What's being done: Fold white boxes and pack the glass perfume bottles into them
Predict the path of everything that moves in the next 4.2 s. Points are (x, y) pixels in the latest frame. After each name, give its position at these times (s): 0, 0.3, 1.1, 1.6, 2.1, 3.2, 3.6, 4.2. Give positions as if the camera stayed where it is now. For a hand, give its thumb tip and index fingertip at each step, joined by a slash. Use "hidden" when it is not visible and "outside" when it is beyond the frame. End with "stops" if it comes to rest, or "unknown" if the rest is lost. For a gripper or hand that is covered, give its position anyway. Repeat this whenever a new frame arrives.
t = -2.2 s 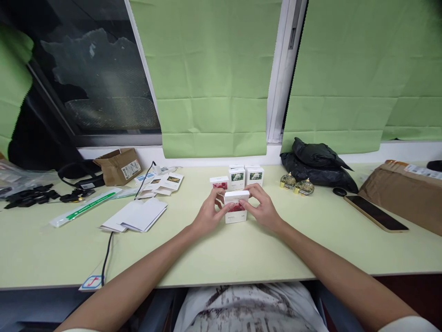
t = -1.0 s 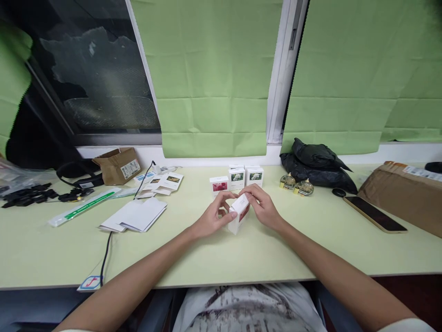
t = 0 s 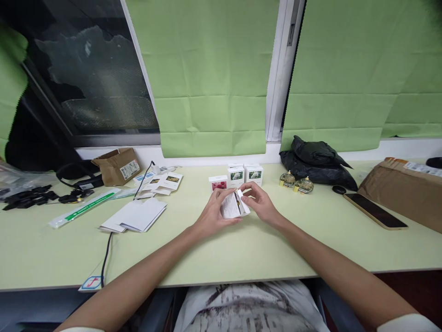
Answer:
white box with red picture: (234, 206) (233, 207) (235, 206) (238, 205) (237, 206) (250, 188) (252, 187) (255, 186)
white box with red picture: (218, 186) (218, 186) (218, 186) (218, 186) (218, 186) (221, 188) (230, 188) (236, 186)
left hand: (241, 221)/(237, 189) (241, 221)/(237, 193) (241, 218)/(237, 190) (232, 205)/(235, 194) (230, 203)/(232, 193) (214, 192)/(211, 184) (223, 197)/(220, 188) (228, 200)/(229, 188)
right hand: (242, 197)/(241, 192) (240, 200)/(240, 194) (240, 199)/(239, 195) (245, 196)/(242, 191) (239, 202)/(239, 196) (254, 191)/(256, 179) (256, 188)/(259, 178) (257, 187)/(260, 178)

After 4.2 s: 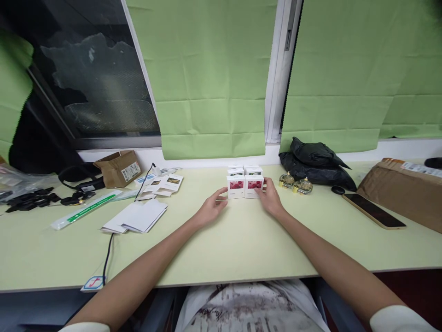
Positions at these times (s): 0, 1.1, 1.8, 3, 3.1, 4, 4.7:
left hand: (228, 201)/(229, 189) (229, 204)/(231, 193) (230, 206)/(232, 194) (232, 207)/(234, 195) (232, 207)/(234, 195) (228, 201)/(231, 197) (227, 204)/(230, 201)
right hand: (257, 188)/(260, 179) (259, 189)/(264, 186) (259, 189)/(262, 188) (257, 190)/(253, 190) (257, 191)/(253, 190) (262, 186)/(261, 189) (257, 191)/(255, 193)

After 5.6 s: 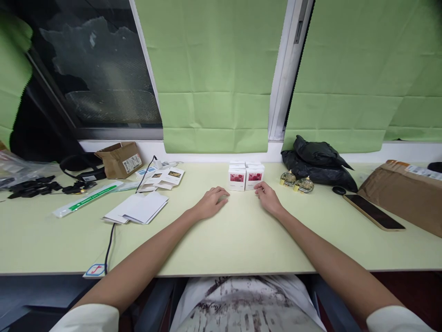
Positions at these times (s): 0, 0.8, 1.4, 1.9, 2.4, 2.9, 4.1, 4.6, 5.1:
white box with yellow picture: (172, 177) (172, 177) (173, 176) (173, 177) (178, 179) (203, 185) (206, 186) (208, 187) (204, 184)
left hand: (228, 200)/(230, 197) (207, 188)/(209, 189) (187, 186)/(181, 179) (189, 186)/(183, 182) (190, 185)/(181, 182) (205, 183)/(204, 184) (215, 190)/(205, 184) (215, 193)/(202, 181) (209, 187)/(201, 174)

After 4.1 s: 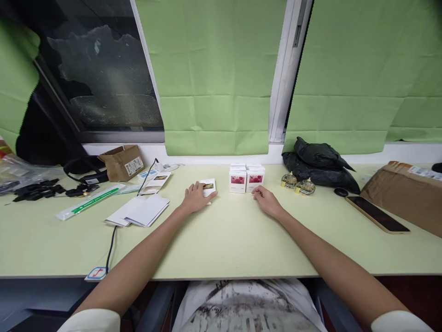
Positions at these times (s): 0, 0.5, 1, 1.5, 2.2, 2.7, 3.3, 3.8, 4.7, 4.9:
white box with yellow picture: (207, 188) (209, 189) (206, 187) (229, 185) (239, 190) (238, 192) (235, 195) (239, 189) stops
left hand: (216, 192)/(206, 186) (216, 195)/(204, 183) (210, 189)/(202, 176) (233, 198)/(224, 173) (234, 200)/(234, 183) (231, 194)/(224, 180) (229, 193)/(224, 181) (227, 196)/(235, 188) (230, 203)/(237, 187) (231, 204)/(236, 187)
right hand: (257, 194)/(253, 195) (256, 194)/(252, 195) (255, 195)/(253, 196) (242, 195)/(239, 199) (247, 190)/(242, 191) (245, 194)/(240, 194) (243, 196)/(239, 196) (249, 187)/(252, 192) (251, 186)/(247, 180) (249, 191)/(245, 178)

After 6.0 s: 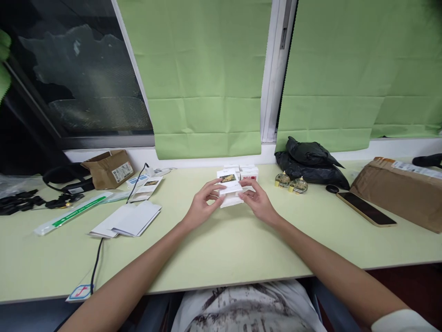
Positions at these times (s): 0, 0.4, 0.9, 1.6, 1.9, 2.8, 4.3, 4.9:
white box with yellow picture: (230, 186) (231, 184) (229, 181) (228, 181) (229, 181) (228, 180) (230, 187) (233, 199)
left hand: (224, 198)/(226, 189) (226, 202)/(228, 188) (226, 198)/(228, 190) (226, 197)/(228, 190) (226, 197)/(229, 192) (226, 200)/(229, 193) (224, 197)/(214, 179) (228, 202)/(226, 183)

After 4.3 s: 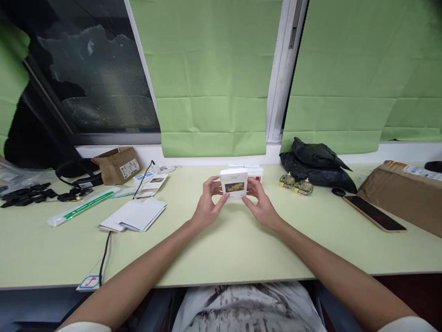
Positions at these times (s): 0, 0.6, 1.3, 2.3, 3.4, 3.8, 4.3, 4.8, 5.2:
white box with yellow picture: (234, 186) (237, 199) (236, 199) (237, 198) (234, 200) (235, 199) (235, 200) (240, 199) (243, 197)
left hand: (228, 196)/(219, 178) (232, 201)/(230, 182) (230, 198)/(228, 188) (229, 198)/(223, 197) (234, 204)/(228, 183) (238, 209)/(232, 181) (237, 212)/(230, 182) (232, 200)/(231, 185) (228, 196)/(229, 188)
right hand: (244, 197)/(246, 179) (246, 196)/(243, 182) (246, 196)/(242, 183) (246, 195)/(247, 192) (243, 196)/(240, 184) (238, 205)/(239, 182) (240, 202)/(239, 182) (242, 197)/(246, 181) (246, 194)/(249, 183)

